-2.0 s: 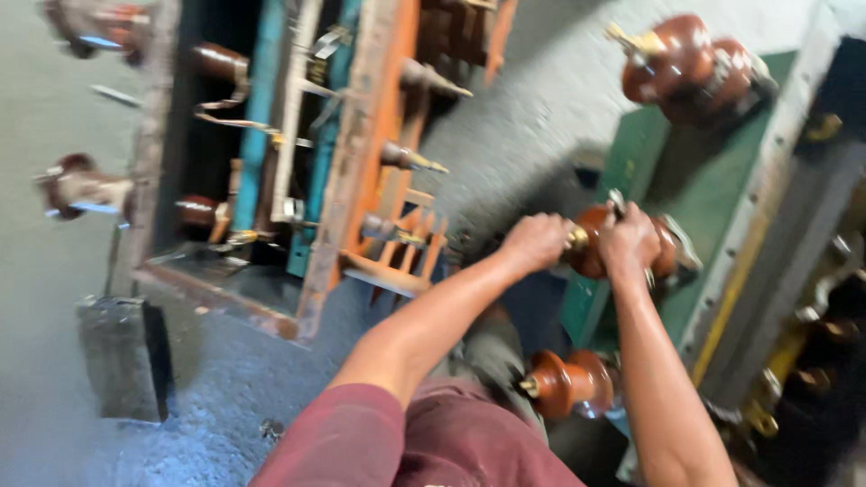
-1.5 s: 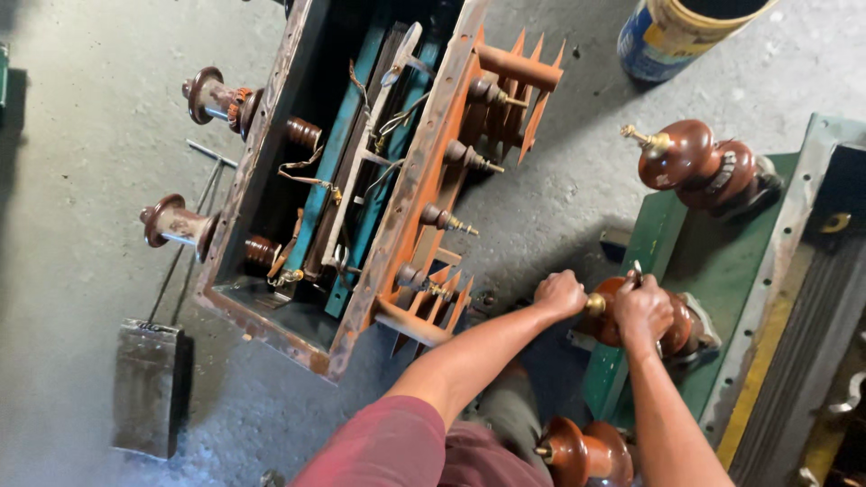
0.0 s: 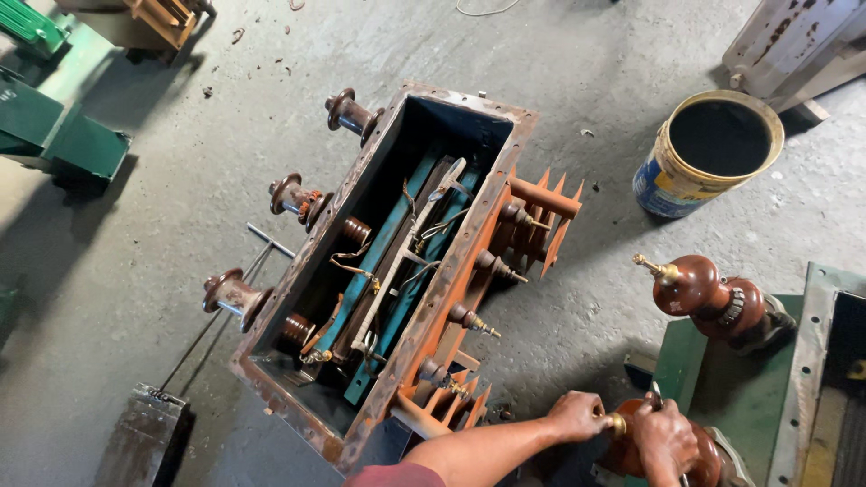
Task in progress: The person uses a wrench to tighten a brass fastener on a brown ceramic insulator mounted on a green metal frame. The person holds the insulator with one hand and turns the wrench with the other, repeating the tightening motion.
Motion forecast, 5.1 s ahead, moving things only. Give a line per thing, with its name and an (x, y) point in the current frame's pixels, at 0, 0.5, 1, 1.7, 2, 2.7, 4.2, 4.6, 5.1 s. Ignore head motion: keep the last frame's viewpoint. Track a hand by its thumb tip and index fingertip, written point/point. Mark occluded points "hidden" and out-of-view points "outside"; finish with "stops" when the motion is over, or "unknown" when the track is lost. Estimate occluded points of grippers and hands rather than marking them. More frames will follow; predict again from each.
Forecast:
left hand: (613, 421)/(600, 416) (616, 421)/(613, 413) (619, 408)/(612, 409) (617, 421)/(610, 404) (619, 404)/(604, 414) (621, 410)/(607, 408) (613, 419)/(596, 411) (614, 405)/(594, 416) (617, 401)/(602, 429)

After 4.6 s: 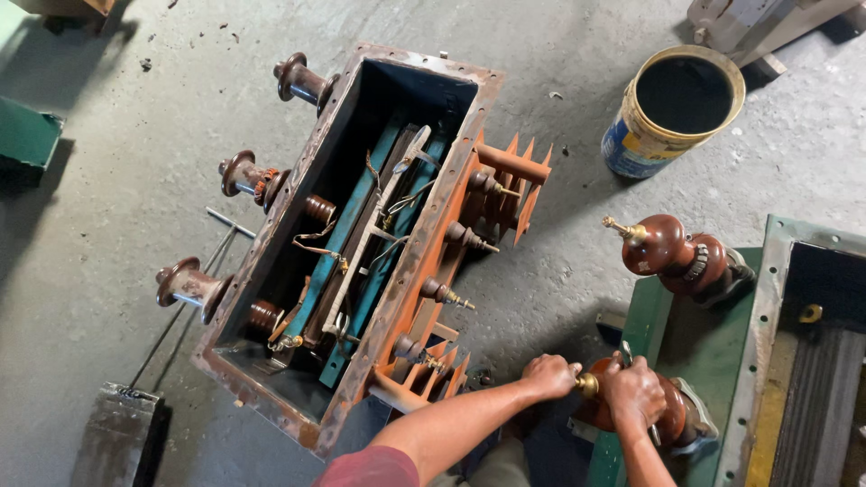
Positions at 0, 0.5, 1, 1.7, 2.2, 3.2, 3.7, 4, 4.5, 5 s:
left hand: (581, 366)/(563, 378) (584, 362)/(572, 390) (579, 379)/(564, 381) (585, 381)/(570, 374) (584, 372)/(566, 377) (583, 384)/(578, 378) (586, 379)/(570, 370) (583, 368)/(570, 369) (580, 381)/(580, 375) (582, 378)/(576, 373)

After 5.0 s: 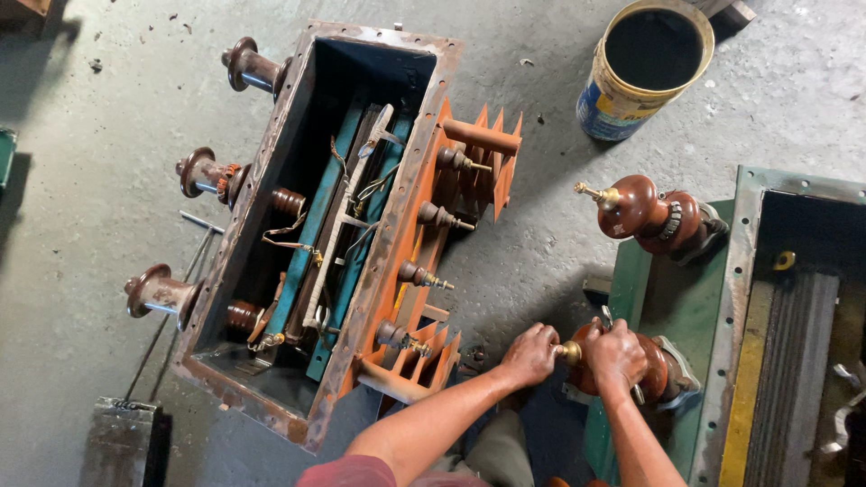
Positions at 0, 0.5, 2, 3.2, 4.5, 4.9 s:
steel open-end wrench: (609, 325) (608, 324) (604, 378) (522, 320) (628, 350) (606, 330)
small brass nut: (559, 350) (561, 352) (556, 358) (537, 356) (543, 358) (549, 354)
left hand: (562, 347)/(556, 343) (558, 343)/(554, 341) (547, 355)/(554, 346) (533, 357)/(541, 347) (542, 363)/(532, 356) (549, 346)/(540, 351)
right hand: (596, 320)/(613, 334) (593, 321)/(613, 334) (625, 375)/(611, 373) (481, 297)/(496, 304) (619, 343)/(627, 347) (601, 325)/(609, 335)

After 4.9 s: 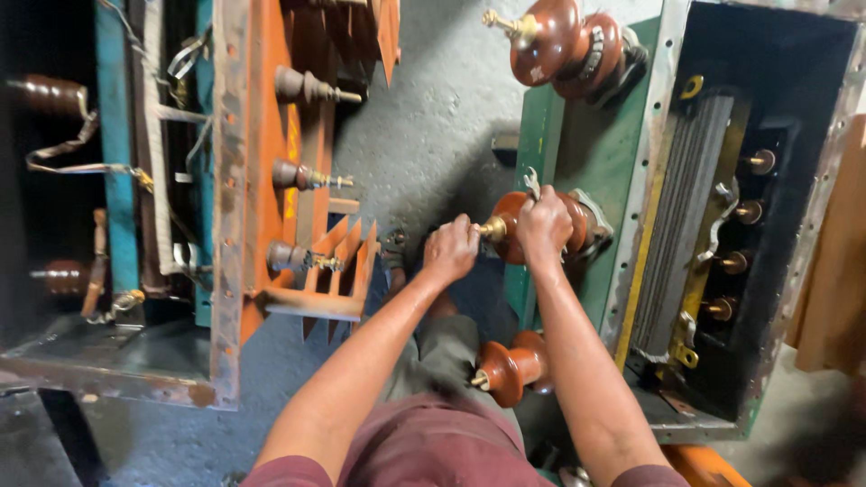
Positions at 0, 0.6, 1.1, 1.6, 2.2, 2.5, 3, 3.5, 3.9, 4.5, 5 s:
small brass nut: (479, 229) (468, 234) (476, 237) (489, 244) (478, 237) stops
left hand: (479, 220)/(469, 227) (478, 228)/(460, 224) (473, 210)/(484, 241) (495, 239)/(481, 237) (481, 211)/(465, 236) (485, 240)/(474, 232) (488, 232)/(469, 229) (474, 224)/(459, 242) (476, 231)/(464, 237) (475, 246)/(464, 240) (474, 228)/(465, 235)
right hand: (529, 186)/(537, 194) (521, 181)/(531, 196) (527, 187)/(540, 202) (536, 195)/(549, 211) (523, 190)/(539, 206) (518, 191)/(536, 207) (514, 191)/(534, 207) stops

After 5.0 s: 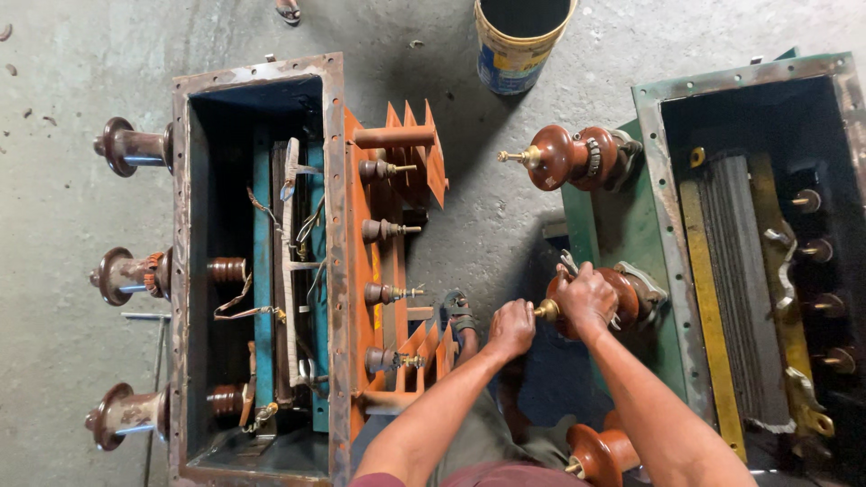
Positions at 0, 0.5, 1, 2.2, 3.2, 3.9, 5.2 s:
steel open-end wrench: (571, 266) (570, 267) (575, 268) (575, 359) (565, 358) (485, 323) (577, 280)
small brass nut: (536, 311) (534, 313) (536, 313) (540, 330) (540, 326) (530, 324) (538, 326)
left hand: (533, 300)/(526, 308) (537, 314)/(526, 310) (541, 316)/(531, 306) (534, 325)/(538, 318) (534, 325)/(539, 319) (510, 337)/(515, 331) (526, 312)/(537, 338)
right hand: (559, 266)/(583, 276) (559, 266)/(583, 276) (563, 256)/(586, 268) (582, 356)/(571, 352) (559, 353)/(552, 349) (460, 321)/(465, 314) (572, 276)/(581, 287)

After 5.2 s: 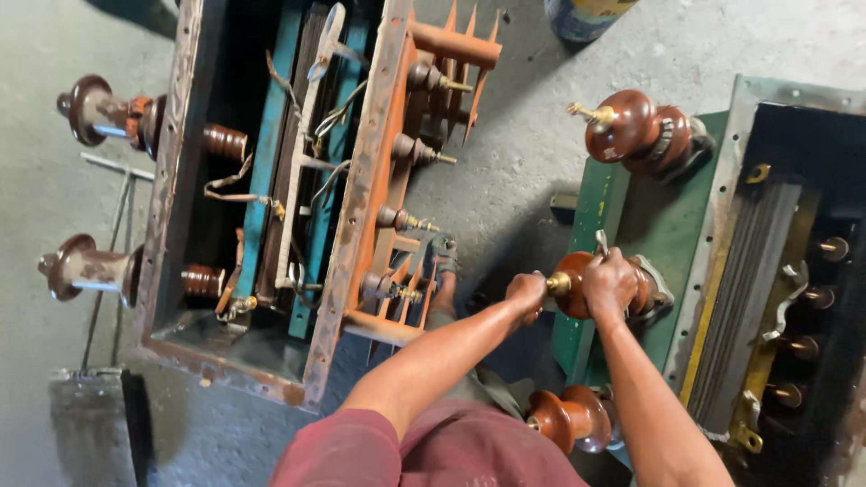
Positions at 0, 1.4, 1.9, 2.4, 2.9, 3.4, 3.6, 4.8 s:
left hand: (540, 268)/(544, 295) (551, 274)/(535, 271) (542, 261)/(532, 284) (543, 263)/(534, 283) (551, 284)/(537, 277) (543, 262)/(537, 290) (545, 286)/(532, 279) (537, 268)/(531, 286)

